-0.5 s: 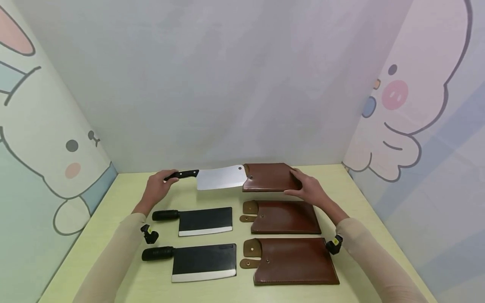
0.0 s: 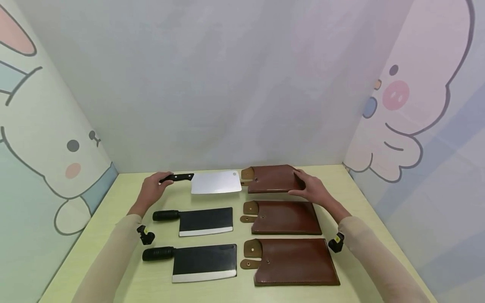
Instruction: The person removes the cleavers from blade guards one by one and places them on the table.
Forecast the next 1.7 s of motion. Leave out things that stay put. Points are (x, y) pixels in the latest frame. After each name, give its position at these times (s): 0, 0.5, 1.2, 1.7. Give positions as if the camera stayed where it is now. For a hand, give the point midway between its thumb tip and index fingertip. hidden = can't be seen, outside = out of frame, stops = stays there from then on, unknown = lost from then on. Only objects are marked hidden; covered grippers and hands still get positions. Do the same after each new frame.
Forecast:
silver cleaver with black handle: (208, 182) (205, 185) (204, 188) (204, 191)

